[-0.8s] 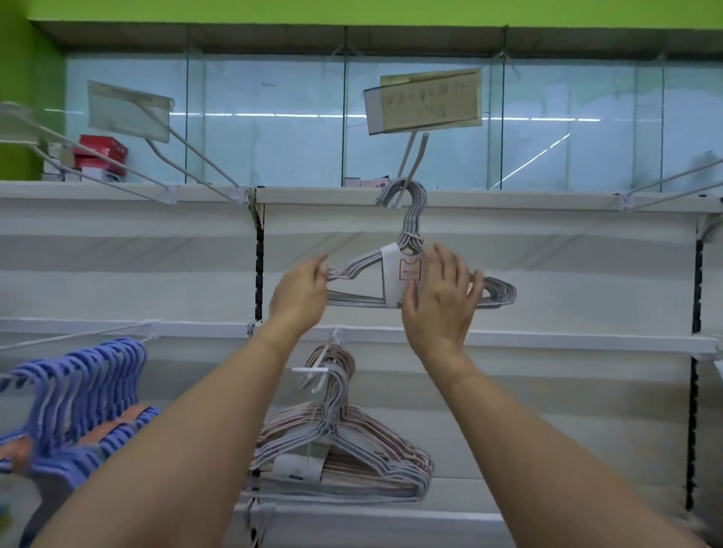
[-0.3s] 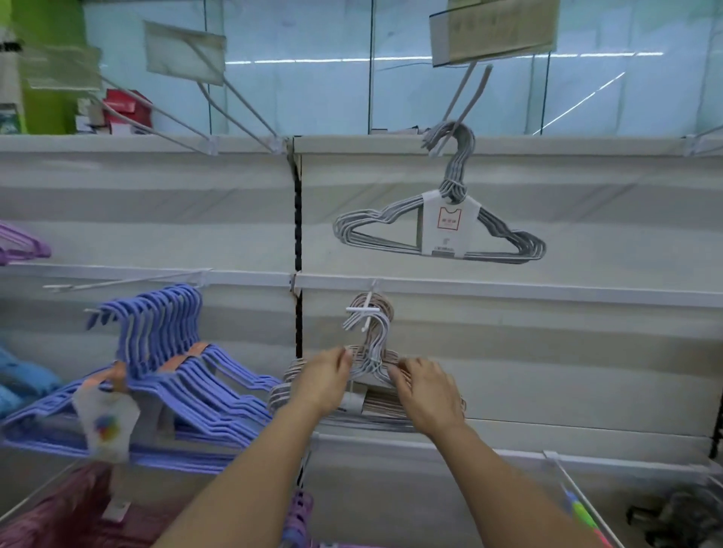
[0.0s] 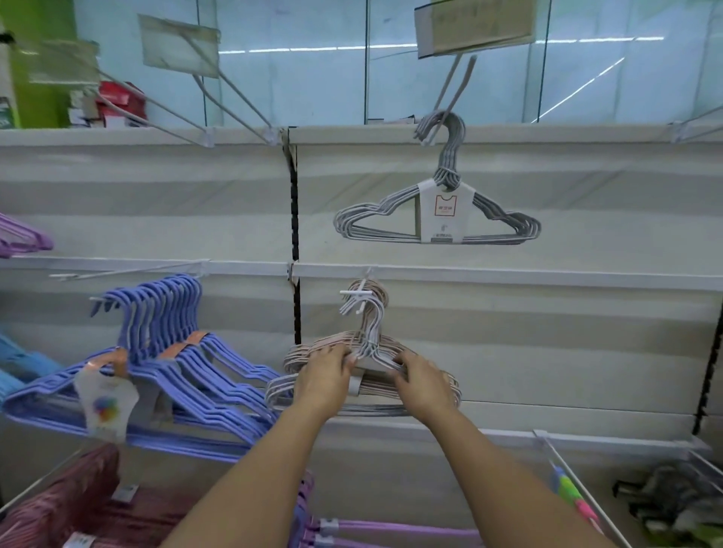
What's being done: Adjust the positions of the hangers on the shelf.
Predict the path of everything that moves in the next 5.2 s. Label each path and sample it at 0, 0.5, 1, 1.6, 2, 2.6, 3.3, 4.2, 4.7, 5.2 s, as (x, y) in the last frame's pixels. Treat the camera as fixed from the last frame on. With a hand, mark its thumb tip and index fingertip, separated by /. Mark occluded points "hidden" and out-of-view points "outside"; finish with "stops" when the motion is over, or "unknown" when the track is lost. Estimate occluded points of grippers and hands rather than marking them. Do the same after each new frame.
thin grey hanger bundle: (366, 371) (380, 381) (408, 403) (503, 271) (495, 203) (445, 189) (441, 200) stops
left hand: (352, 354)/(348, 363) (360, 356)/(355, 357) (381, 372)/(373, 374) (436, 258)/(425, 259) (439, 169)/(441, 165) (394, 168)/(396, 164) (396, 191)/(395, 191) (418, 262)/(419, 232) (327, 362)/(328, 360) (332, 361)/(322, 339)
right hand: (387, 366)/(393, 360) (407, 366)/(409, 365) (433, 384)/(436, 383) (534, 254)/(533, 262) (535, 184)/(516, 196) (477, 164)/(464, 177) (473, 187)/(463, 183) (482, 302)/(488, 269) (434, 359)/(440, 347) (388, 361)/(404, 346)

